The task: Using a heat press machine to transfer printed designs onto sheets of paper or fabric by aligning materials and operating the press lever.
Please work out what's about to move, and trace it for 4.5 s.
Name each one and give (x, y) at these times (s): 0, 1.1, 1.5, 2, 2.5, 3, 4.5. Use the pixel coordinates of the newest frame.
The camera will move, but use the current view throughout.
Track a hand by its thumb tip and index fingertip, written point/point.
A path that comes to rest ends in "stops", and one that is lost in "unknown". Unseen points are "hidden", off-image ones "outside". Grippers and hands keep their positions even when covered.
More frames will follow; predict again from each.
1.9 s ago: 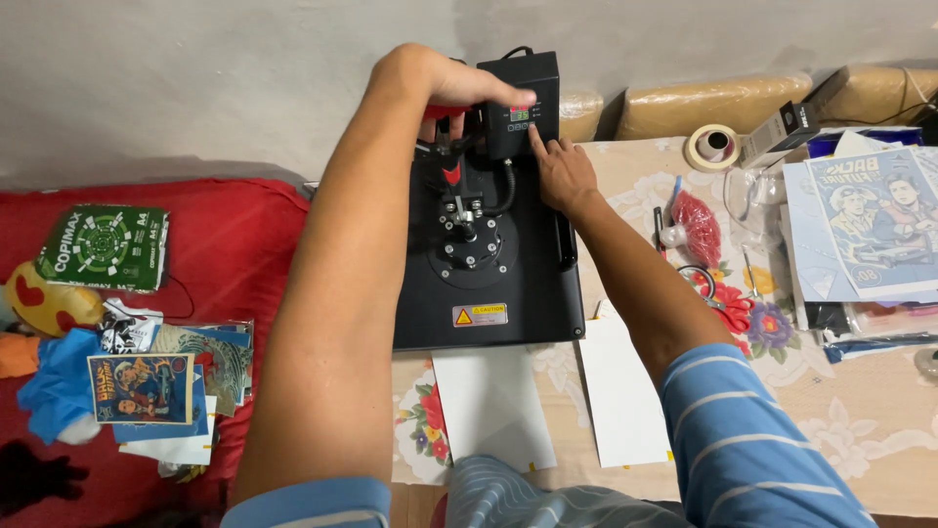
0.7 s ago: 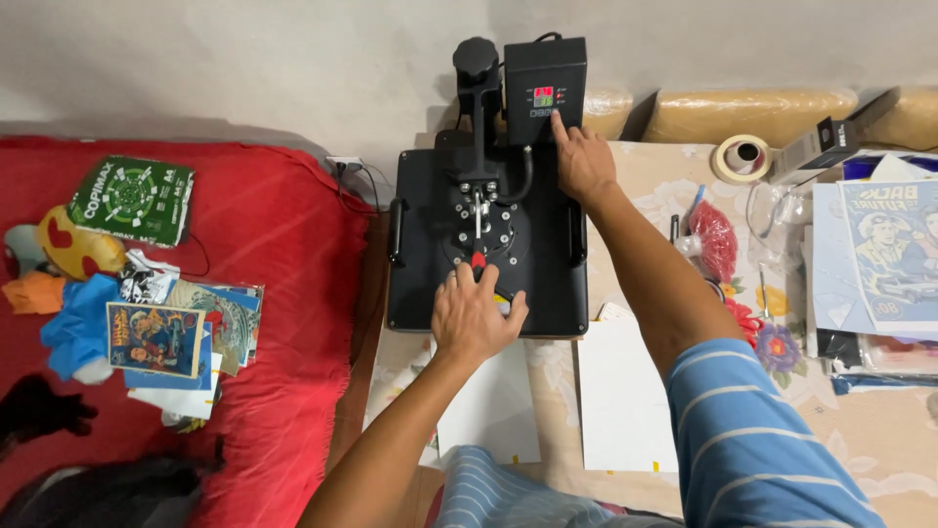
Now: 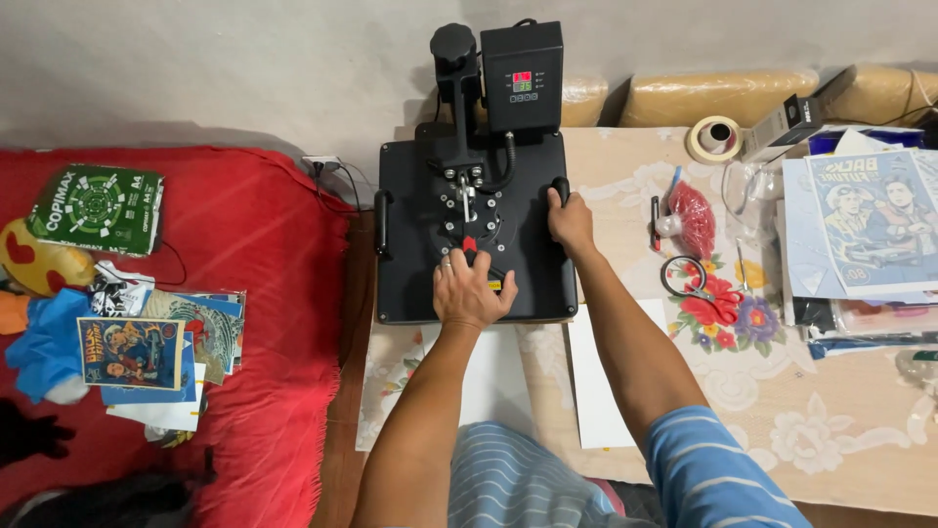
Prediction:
anime print panel with white back: (607, 381) (623, 376) (619, 374) (628, 375) (635, 374) (647, 369) (638, 350)
faded anime transfer paper: hidden hidden hidden hidden hidden (611, 444) (594, 417)
right hand: (552, 187)/(559, 206) (651, 394)/(690, 400) (653, 392)/(669, 396) (676, 395)/(685, 396) (684, 398)/(694, 398) (703, 404)/(717, 392) (648, 425)/(650, 415)

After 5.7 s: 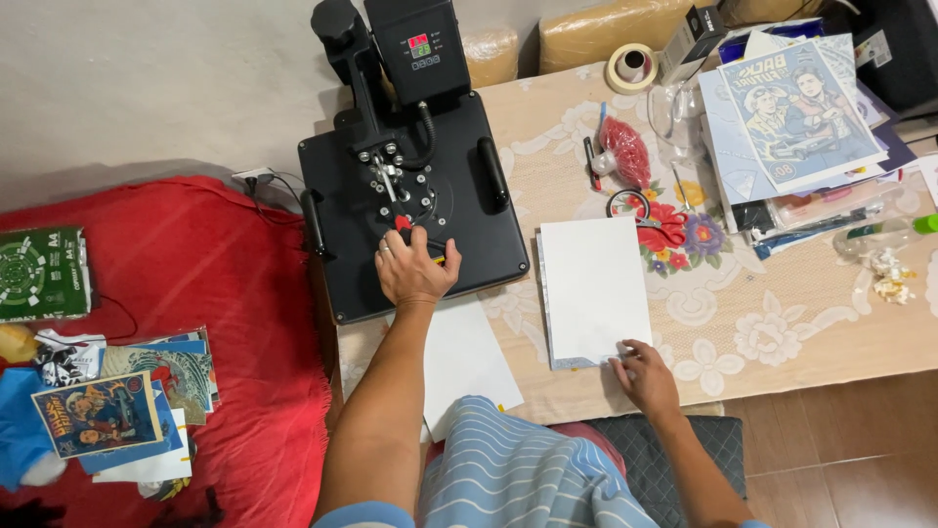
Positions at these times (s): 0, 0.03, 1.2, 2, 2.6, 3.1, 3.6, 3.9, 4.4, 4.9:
anime print panel with white back: (595, 289) (596, 290) (631, 256) (695, 230) (748, 208) (723, 201) (626, 302) stops
faded anime transfer paper: (575, 362) (576, 365) (653, 343) (853, 73) (696, 91) (846, 55) (683, 190) (604, 174) (586, 188) (591, 176)
right hand: (611, 360)/(620, 367) (614, 359)/(623, 366) (686, 298)/(690, 289) (912, 213)/(917, 196) (815, 234)/(826, 222) (758, 268)/(751, 261) (596, 330)/(603, 317) (654, 248)/(694, 226) (633, 219)/(644, 212) (645, 201)/(651, 207)

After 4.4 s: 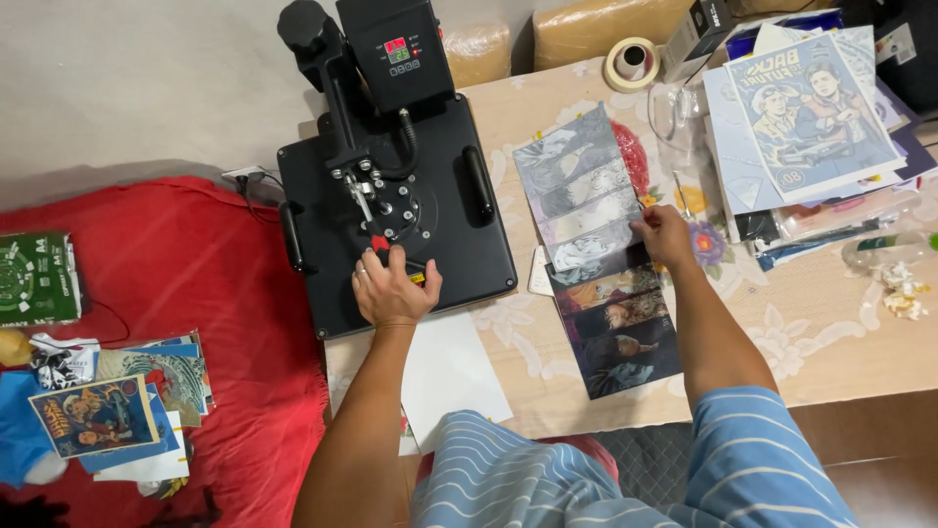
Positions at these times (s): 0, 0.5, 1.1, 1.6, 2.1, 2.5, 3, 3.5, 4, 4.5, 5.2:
anime print panel with white back: (620, 326) (620, 326) (608, 321) (604, 298) (594, 286) (586, 284) (567, 292) (552, 283) stops
faded anime transfer paper: (580, 191) (584, 179) (578, 189) (592, 177) (555, 147) (538, 161) (531, 154) (588, 118) (823, 136) (757, 106) (757, 106)
right hand: (630, 223)/(641, 215) (642, 205)/(648, 211) (616, 246)/(630, 231) (619, 223)/(629, 217) (602, 213)/(623, 186) (575, 230)/(576, 204) (557, 231)/(558, 197) (570, 202)/(588, 156) (766, 169)/(810, 145) (596, 235)/(605, 216) (610, 211)/(610, 208)

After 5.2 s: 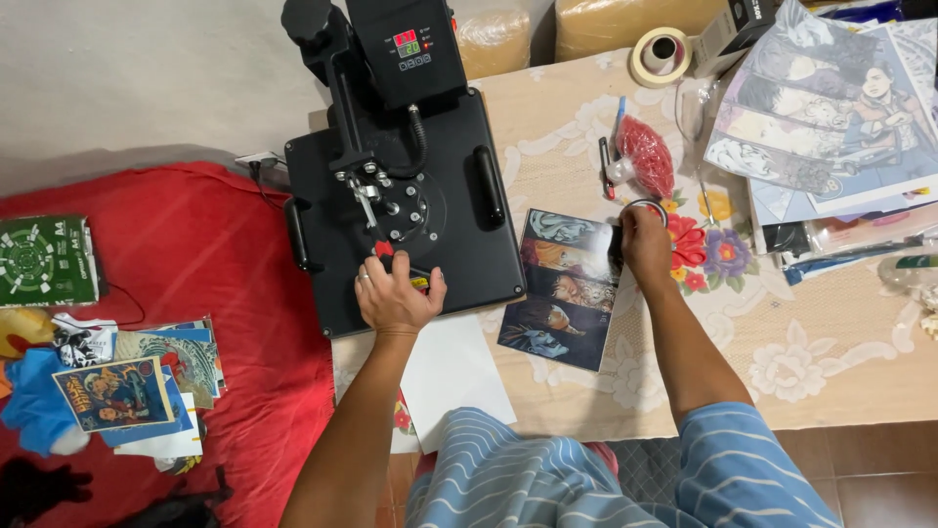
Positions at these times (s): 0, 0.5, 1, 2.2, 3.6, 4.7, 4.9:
heat press lever with red and black grip: (384, 255) (385, 256) (386, 256) (388, 253) (388, 251) (381, 265) (388, 275)
anime print panel with white back: (561, 289) (561, 289) (561, 289) (598, 283) (614, 345) outside outside
left hand: (437, 272)/(402, 261) (433, 269)/(401, 258) (436, 269)/(403, 259) (437, 269)/(403, 259) (439, 266)/(405, 257) (377, 259)/(389, 263) (370, 257)/(376, 258)
right hand: (628, 214)/(628, 211) (888, 149)/(902, 122) unknown

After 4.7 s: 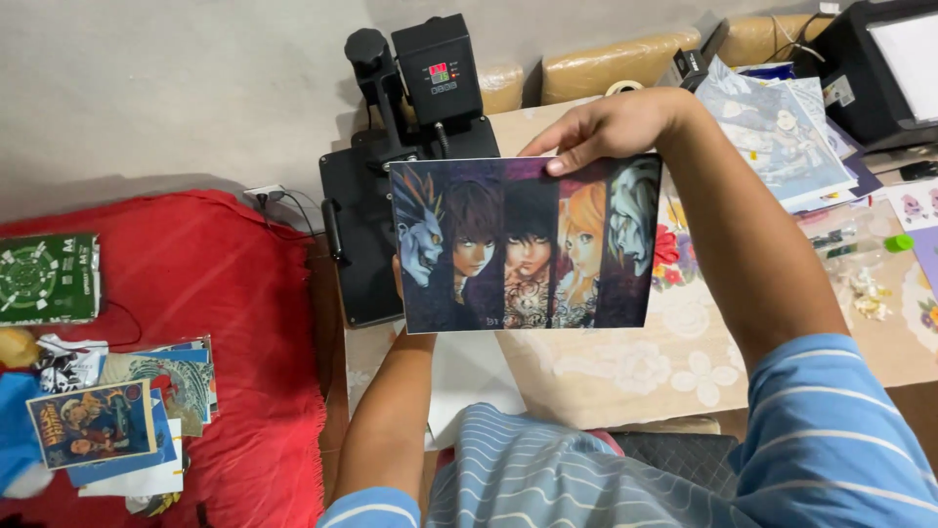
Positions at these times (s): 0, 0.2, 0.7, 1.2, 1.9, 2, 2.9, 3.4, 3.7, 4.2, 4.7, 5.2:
anime print panel with white back: (525, 245) (485, 251) (453, 260) (498, 267) (653, 334) (709, 318) stops
white sheet with yellow tape tabs: (469, 374) (469, 374) (469, 374) (469, 374) (469, 374) (469, 374) (463, 374) (545, 366) (610, 332) (565, 333) (632, 315) (593, 283)
left hand: (411, 244)/(422, 247) (404, 243)/(410, 244) (406, 244)/(406, 242) (410, 245)/(417, 240) (461, 251)/(432, 241) stops
right hand: (554, 171)/(517, 182) (503, 171)/(471, 187) (452, 176)/(425, 199) (506, 188)/(485, 212) (655, 277)/(651, 275) (637, 285)/(636, 275) (493, 398)/(512, 392) (585, 397)/(598, 395) (650, 373)/(663, 370) (589, 376)/(588, 360) (676, 350)/(671, 346) (621, 310)/(636, 304)

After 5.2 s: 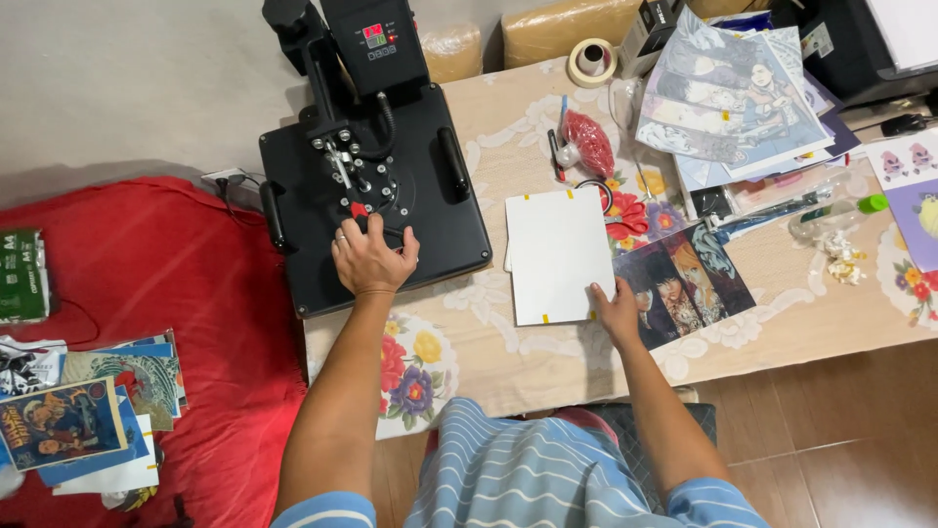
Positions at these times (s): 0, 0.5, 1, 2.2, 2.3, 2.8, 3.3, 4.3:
right hand: (589, 283)/(606, 275) (562, 332)/(564, 315) (545, 331)/(546, 323) (545, 330)/(548, 323) (546, 330)/(548, 326) (547, 325)/(554, 320) (548, 334)/(552, 326) (552, 345)/(550, 338)

